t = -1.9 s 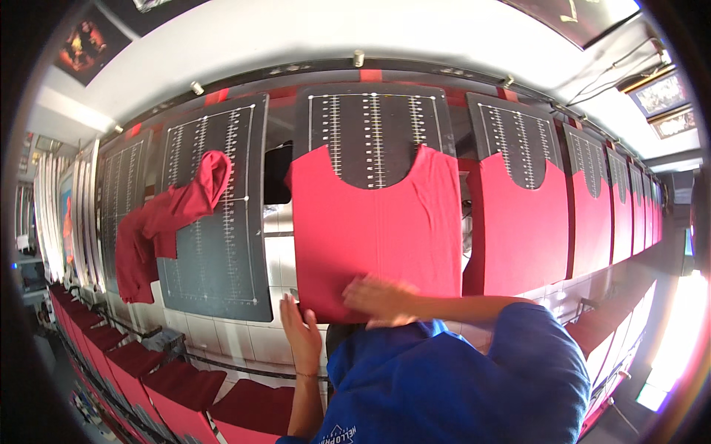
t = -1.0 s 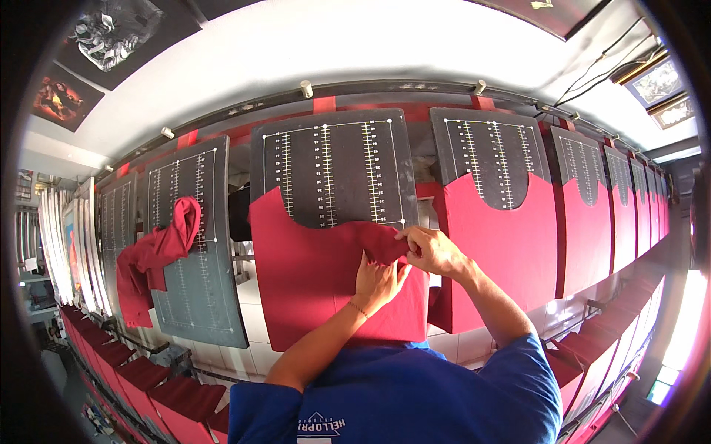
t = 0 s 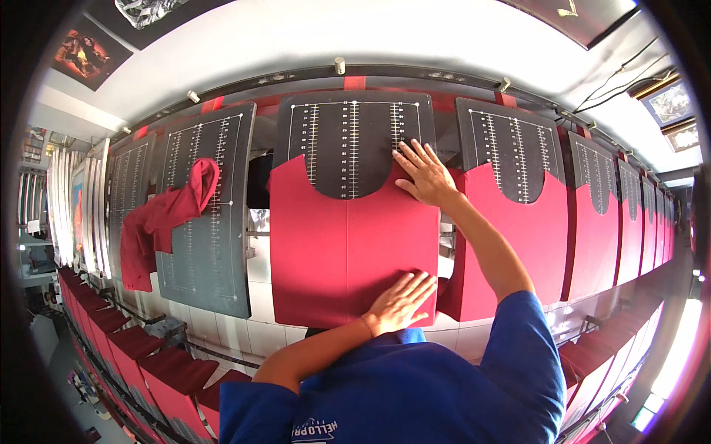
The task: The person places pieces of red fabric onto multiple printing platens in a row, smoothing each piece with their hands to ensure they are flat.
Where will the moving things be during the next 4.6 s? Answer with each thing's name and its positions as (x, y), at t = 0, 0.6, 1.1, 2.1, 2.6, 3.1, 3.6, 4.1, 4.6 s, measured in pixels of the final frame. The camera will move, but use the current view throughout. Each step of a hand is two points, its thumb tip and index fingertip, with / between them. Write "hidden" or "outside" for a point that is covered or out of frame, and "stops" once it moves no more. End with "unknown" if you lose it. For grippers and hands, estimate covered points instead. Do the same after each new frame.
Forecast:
red shirt fabric panel: (181, 203) (181, 203) (181, 203) (184, 225) (170, 229) (177, 257) (145, 188) (89, 281) (175, 253)
left hand: (425, 315)/(430, 284) (257, 303)/(248, 288) (154, 263)/(144, 260) (184, 266)/(187, 256) (152, 275)/(141, 262) (103, 292)/(106, 289) (45, 186)/(46, 180) (48, 305)/(42, 296) (116, 275)/(119, 274)
right hand: (394, 193)/(395, 159) (271, 312)/(267, 280) (171, 260)/(168, 246) (171, 291)/(164, 271) (161, 272)/(161, 266) (227, 271)/(225, 262) (194, 176)/(193, 126) outside (304, 308)/(302, 300)

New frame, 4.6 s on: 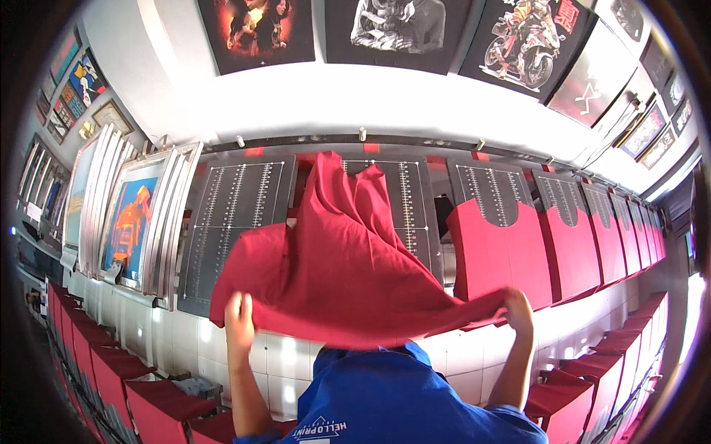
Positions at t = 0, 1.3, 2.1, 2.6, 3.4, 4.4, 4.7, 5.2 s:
red shirt fabric panel: (350, 272) (379, 252) (380, 270) (380, 300) (376, 276) (373, 264) (374, 266) (375, 271)
left hand: (248, 291)/(244, 292) (301, 319)/(292, 309) (292, 338)/(295, 343) (293, 360)/(291, 360) (331, 219)/(328, 214) (329, 201)/(325, 199) (329, 200)/(325, 198) (299, 293)/(315, 296)
right hand: (499, 298)/(494, 294) (461, 317)/(460, 305) (457, 346)/(455, 343) (439, 385)/(439, 383) (421, 221)/(421, 214) (416, 205)/(419, 204) (415, 205)/(419, 202) (439, 234)/(448, 227)

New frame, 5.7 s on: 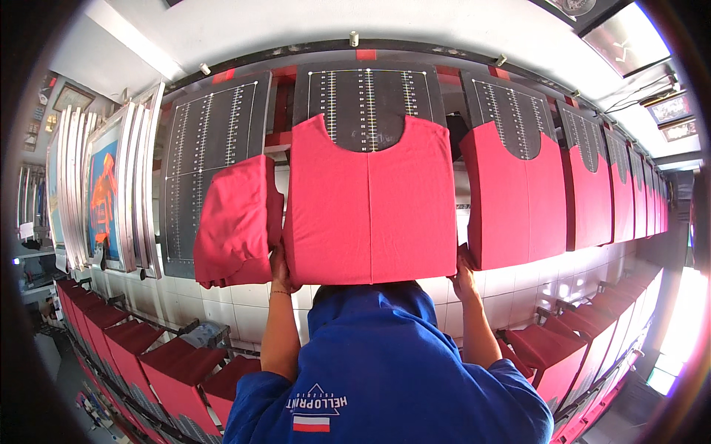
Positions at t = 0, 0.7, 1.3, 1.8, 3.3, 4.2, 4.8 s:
red shirt fabric panel: (237, 224) (237, 224) (237, 224) (237, 224) (211, 251) (194, 272) (172, 234)
left hand: (276, 241)/(288, 237) (285, 284)/(291, 282) (302, 341)/(307, 341) (286, 329)/(289, 327) (187, 244)/(189, 238) (134, 261)/(141, 259) unknown
right hand: (460, 255)/(452, 250) (343, 265)/(330, 238) (360, 281)/(336, 255) (413, 239)/(412, 203) (216, 254)/(221, 257) (275, 275)/(263, 272) (567, 302)/(600, 275)

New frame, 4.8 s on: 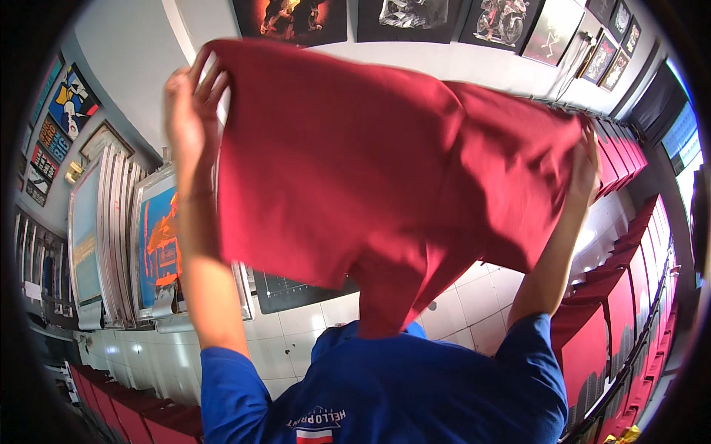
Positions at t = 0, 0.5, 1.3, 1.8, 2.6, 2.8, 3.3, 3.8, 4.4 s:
red shirt fabric panel: (383, 178) (380, 248) (349, 206) (310, 209) (316, 110) (313, 159) (323, 251) (325, 271) (351, 272)
left hand: (175, 99)/(185, 81) (338, 264)/(352, 269) (216, 190)/(236, 178) (149, 253)/(154, 219) (188, 131)/(198, 122) (197, 229)/(200, 206) (265, 332)/(268, 328) (278, 373)/(278, 372) (296, 372)/(297, 378)
right hand: (571, 144)/(575, 133) (441, 262)/(431, 260) (475, 169)/(463, 162) (522, 152)/(508, 133) (464, 49)/(450, 43) (479, 94)/(461, 87) (434, 261)/(431, 261) (434, 318)/(432, 319) (423, 347)/(427, 347)

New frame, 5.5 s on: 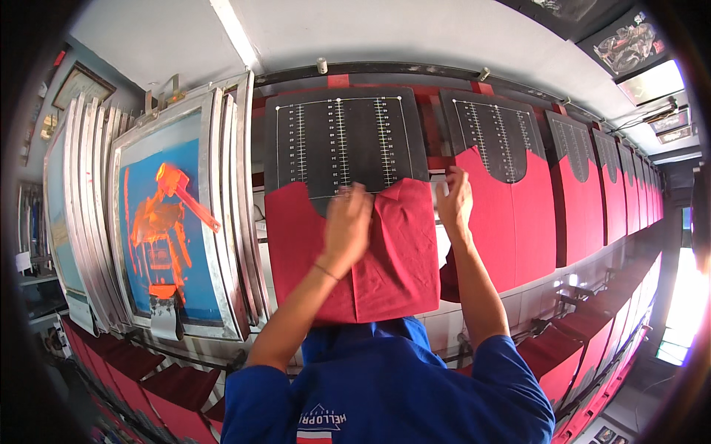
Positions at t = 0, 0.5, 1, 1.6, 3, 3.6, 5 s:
red shirt fabric panel: (367, 261) (352, 260) (348, 256) (345, 242) (351, 249) stops
left hand: (361, 216)/(360, 190) (284, 187)/(282, 182) (282, 181)/(280, 180) (283, 158)/(282, 158) (279, 302)/(288, 293) (279, 301)/(280, 292) (287, 343)/(282, 340)
right hand: (436, 187)/(446, 168) (403, 178)/(406, 175) (410, 175)/(412, 173) (404, 152)/(407, 151) (449, 292)/(438, 287) (454, 294)/(450, 290) (317, 320)/(296, 290)

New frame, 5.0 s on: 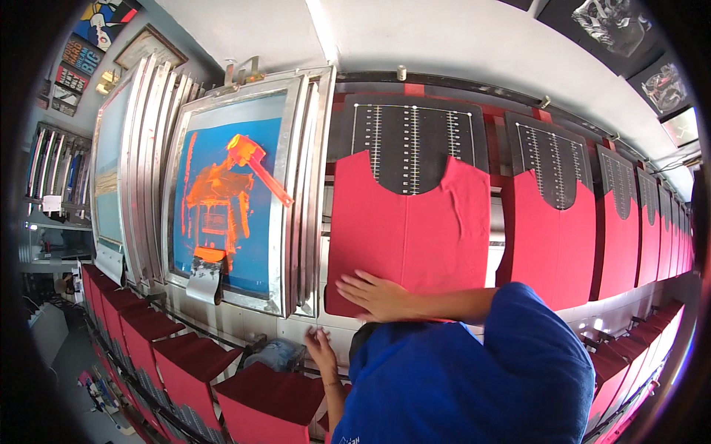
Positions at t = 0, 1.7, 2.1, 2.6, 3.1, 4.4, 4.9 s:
left hand: (321, 332)/(315, 329) (217, 300)/(233, 285) (201, 289)/(219, 270) (203, 288)/(220, 268) (202, 286)/(223, 266) (342, 374)/(348, 374) (346, 425)/(334, 433)
right hand: (360, 313)/(346, 280) (332, 233)/(341, 222) (319, 235)/(336, 223) (329, 232)/(342, 219) (328, 232)/(340, 218) (416, 273)/(425, 236) (404, 311)/(404, 274)

